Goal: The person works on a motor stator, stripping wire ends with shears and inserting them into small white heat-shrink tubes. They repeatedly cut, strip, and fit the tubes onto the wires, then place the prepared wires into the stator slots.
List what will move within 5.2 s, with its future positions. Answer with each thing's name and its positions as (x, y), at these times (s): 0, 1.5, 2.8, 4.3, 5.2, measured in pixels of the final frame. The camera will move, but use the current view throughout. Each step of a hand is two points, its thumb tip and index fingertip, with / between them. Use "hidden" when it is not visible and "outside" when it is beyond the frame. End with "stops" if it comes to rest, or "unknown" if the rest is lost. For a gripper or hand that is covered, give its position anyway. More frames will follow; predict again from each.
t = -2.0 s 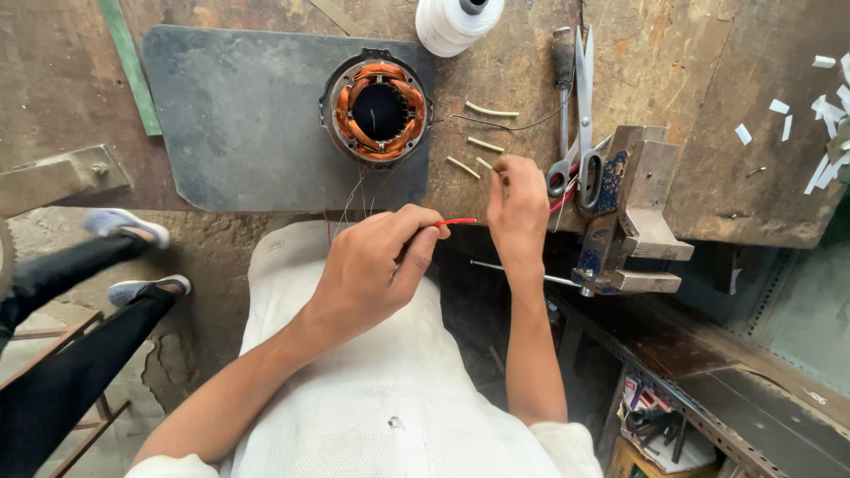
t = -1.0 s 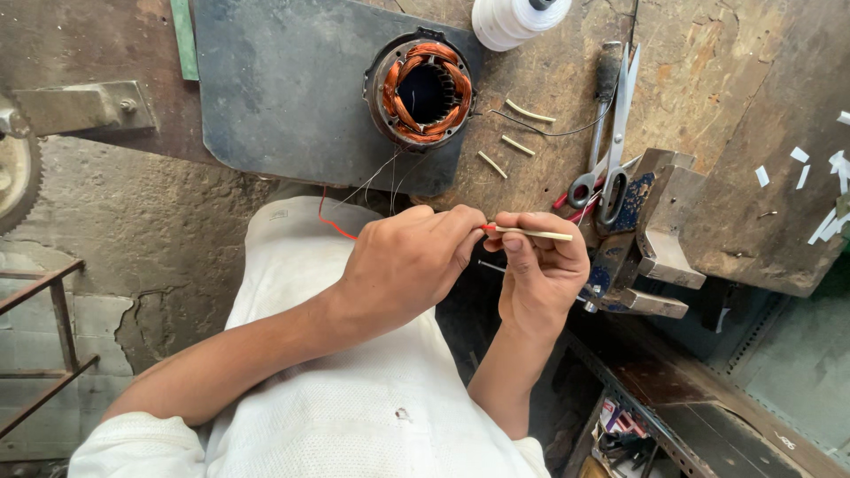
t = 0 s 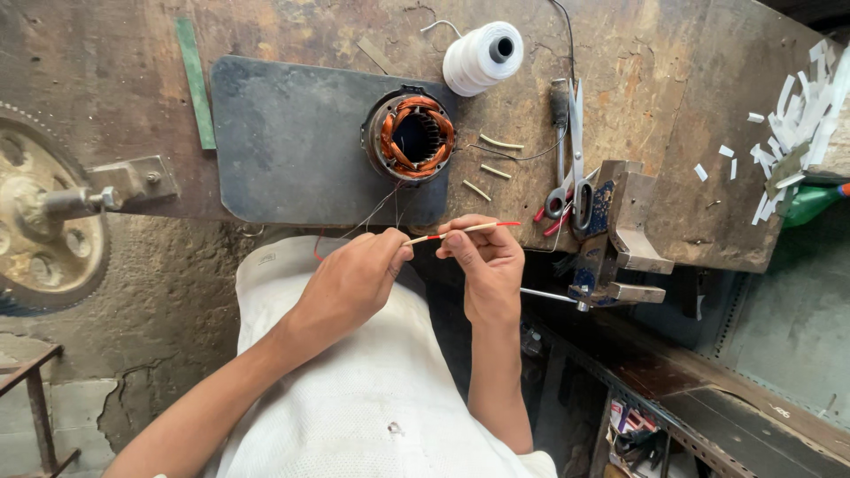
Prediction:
red insulated wire: (436, 236) (351, 233) (387, 159) (433, 212) (440, 208)
thin copper lead wire: hidden (371, 185) (418, 178) (449, 189) (449, 184)
left hand: (414, 253)/(403, 253) (334, 231)/(340, 210) (377, 156)/(381, 152) (454, 199)/(451, 197) (461, 199)/(461, 193)
right hand: (454, 234)/(456, 222) (361, 246)/(357, 246) (428, 186)/(444, 178) (463, 232)/(460, 229) (465, 230)/(461, 232)

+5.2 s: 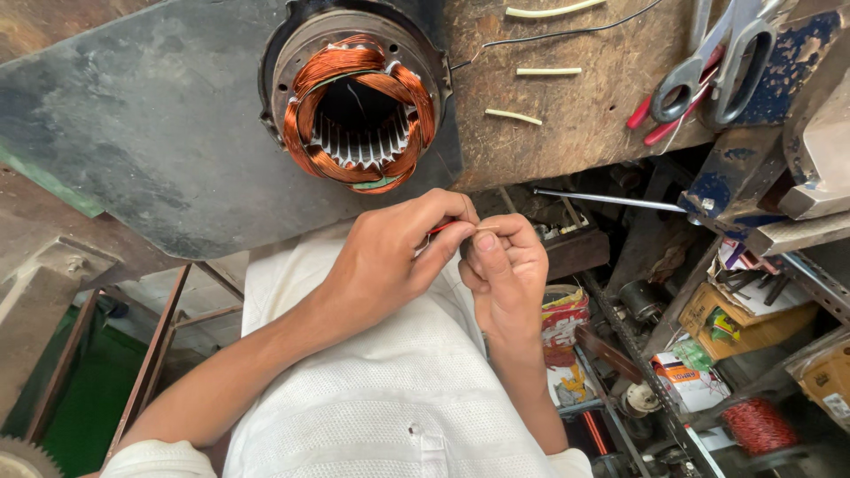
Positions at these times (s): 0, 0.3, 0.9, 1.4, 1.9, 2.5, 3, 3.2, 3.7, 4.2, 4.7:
red insulated wire: (438, 230) (456, 226) (453, 235) (448, 235) (437, 235) (437, 234) (437, 233) (442, 233) (453, 231) stops
left hand: (466, 233)/(465, 216) (460, 233)/(456, 216) (462, 244)/(459, 226) (464, 247)/(458, 228) (460, 242)/(452, 230) (457, 243)/(458, 229) (457, 241)/(455, 222) (455, 237)/(453, 218) (445, 235)/(448, 220) (446, 240)/(448, 223) (452, 240)/(452, 223)
right hand: (489, 244)/(485, 239) (480, 231)/(488, 226) (468, 233)/(468, 220) (495, 220)/(501, 205) (471, 230)/(484, 229) (478, 234)/(472, 225) (458, 260)/(462, 232) (466, 261)/(481, 256) (471, 246)/(483, 244) (464, 223)/(469, 211) (461, 257)/(472, 252)

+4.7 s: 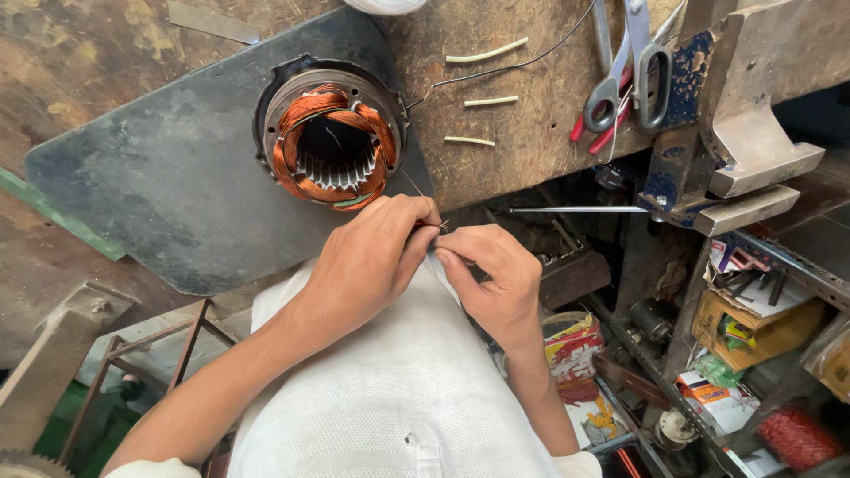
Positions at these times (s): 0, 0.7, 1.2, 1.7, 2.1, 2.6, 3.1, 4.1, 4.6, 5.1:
red insulated wire: (428, 224) (421, 225) (416, 225) (415, 222) (414, 220) (411, 214) (412, 216) (415, 220) (411, 211) (418, 218)
thin copper lead wire: (412, 182) (411, 187) (414, 184) (413, 184) (431, 226) hidden hidden hidden hidden hidden
right hand: (442, 253)/(449, 245) (452, 218)/(458, 210) (438, 250)/(456, 220) (448, 226)/(448, 231) (452, 242)/(452, 230) (430, 251)/(425, 239) (429, 246)/(430, 238) (445, 245)/(446, 239) (431, 211)/(431, 202) (434, 228)/(440, 217)

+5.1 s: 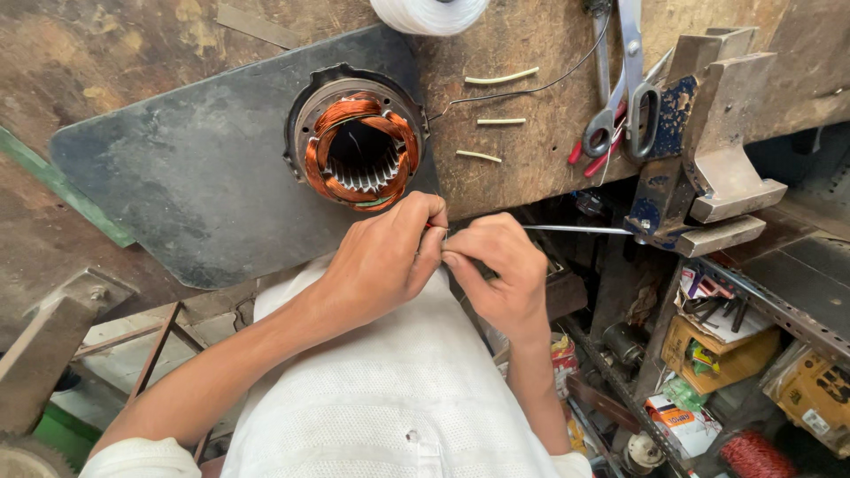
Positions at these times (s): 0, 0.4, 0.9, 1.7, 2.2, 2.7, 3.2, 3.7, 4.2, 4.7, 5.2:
grey-handled scissors: (630, 86) (630, 86) (630, 86) (630, 86) (630, 86) (630, 86) (630, 86) (617, 103) (598, 151) (461, 284) (463, 264)
thin copper lead wire: hidden hidden hidden hidden (437, 200) (436, 200) (438, 202) (450, 254) (443, 251) (449, 255) (435, 209)
left hand: (439, 236)/(436, 220) (439, 237)/(435, 220) (440, 239)/(438, 220) (436, 246)/(433, 228) (439, 244)/(436, 229) (436, 247)/(433, 233) (436, 249)/(433, 236) (441, 243)/(437, 225) (435, 238)/(430, 228) (435, 237)/(433, 245) (440, 249)/(439, 247)
right hand: (447, 236)/(454, 226) (451, 229)/(458, 221) (447, 244)/(452, 231) (451, 246)/(455, 238) (449, 237)/(450, 234) (448, 231)/(457, 222) (445, 240)/(455, 239) (595, 137)/(649, 89) (588, 211)/(609, 160) (423, 333)/(468, 261) (422, 302)/(462, 245)

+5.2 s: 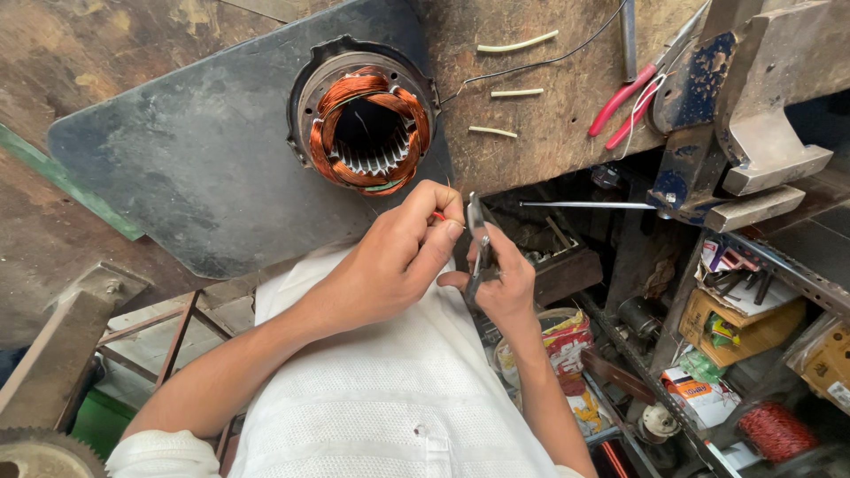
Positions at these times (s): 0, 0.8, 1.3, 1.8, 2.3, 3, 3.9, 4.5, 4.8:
red insulated wire: (438, 216) (430, 271) (467, 254) (487, 249) (488, 239) (505, 249) (516, 250) (508, 233) (492, 190)
white sleeve tube: hidden (441, 307) (469, 289) (496, 272) (522, 256) (497, 243) (484, 237) (467, 239) (434, 227)
grey-handled scissors: (478, 242) (573, 104) stops
thin copper lead wire: (449, 183) (427, 182) (426, 177) (431, 175) (435, 168) (433, 161) (431, 167) (411, 174) hidden
left hand: (455, 226)/(453, 224) (442, 229)/(449, 218) (444, 249)/(475, 212) (462, 247)/(483, 224) (448, 246)/(465, 223) (444, 241)/(459, 218) (432, 234)/(453, 213) (420, 237)/(432, 219) (410, 236)/(398, 237)
right hand: (435, 281)/(476, 222) (437, 306)/(457, 244) (473, 270)/(480, 256) (496, 259)/(498, 246) (499, 249)/(517, 241) (471, 235)/(485, 226) (480, 237)/(496, 221) (479, 232)/(482, 208) (461, 193)/(456, 170)

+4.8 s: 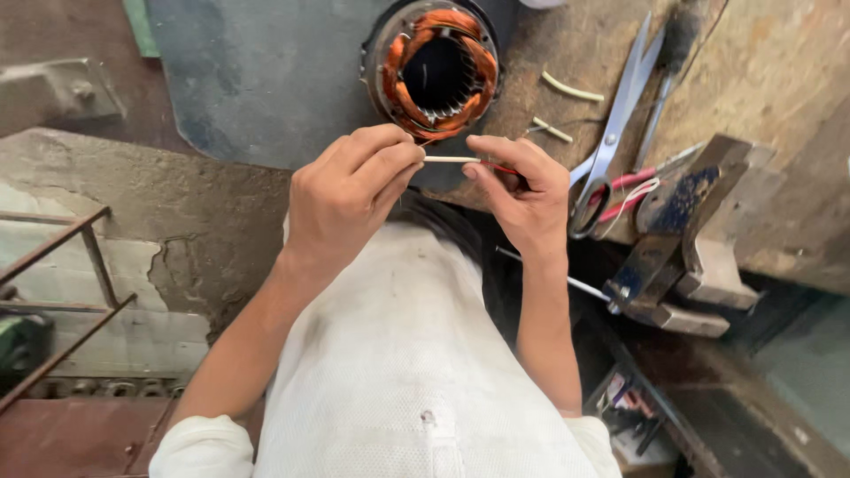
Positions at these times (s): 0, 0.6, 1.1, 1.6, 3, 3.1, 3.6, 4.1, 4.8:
red insulated wire: (505, 169) (504, 144) (574, 248) (687, 326) (436, 241) (444, 249) (421, 206) (385, 177) (295, 161)
white sleeve tube: (449, 159) (458, 119) (460, 83) (512, 189) (476, 94) (476, 94) (492, 85) (452, 80) (404, 75)
white sleeve tube: hidden (501, 220) (573, 175) (581, 267) (488, 191) (501, 193) (473, 176) (422, 167) (358, 156)
left hand: (418, 164)/(413, 151) (438, 202)/(429, 175) (583, 294)/(612, 306) (422, 221)/(411, 212) (335, 175)/(349, 171) (257, 113)/(284, 117) (329, 203)/(344, 188) (370, 163)/(365, 119) (368, 223)/(373, 189)
right hand: (468, 171)/(477, 144) (520, 149)/(507, 131) (567, 340)/(561, 304) outside (376, 246)/(381, 234) (375, 243)/(378, 232) (366, 216)/(366, 202) (435, 93)/(416, 97) (422, 157)/(417, 145)

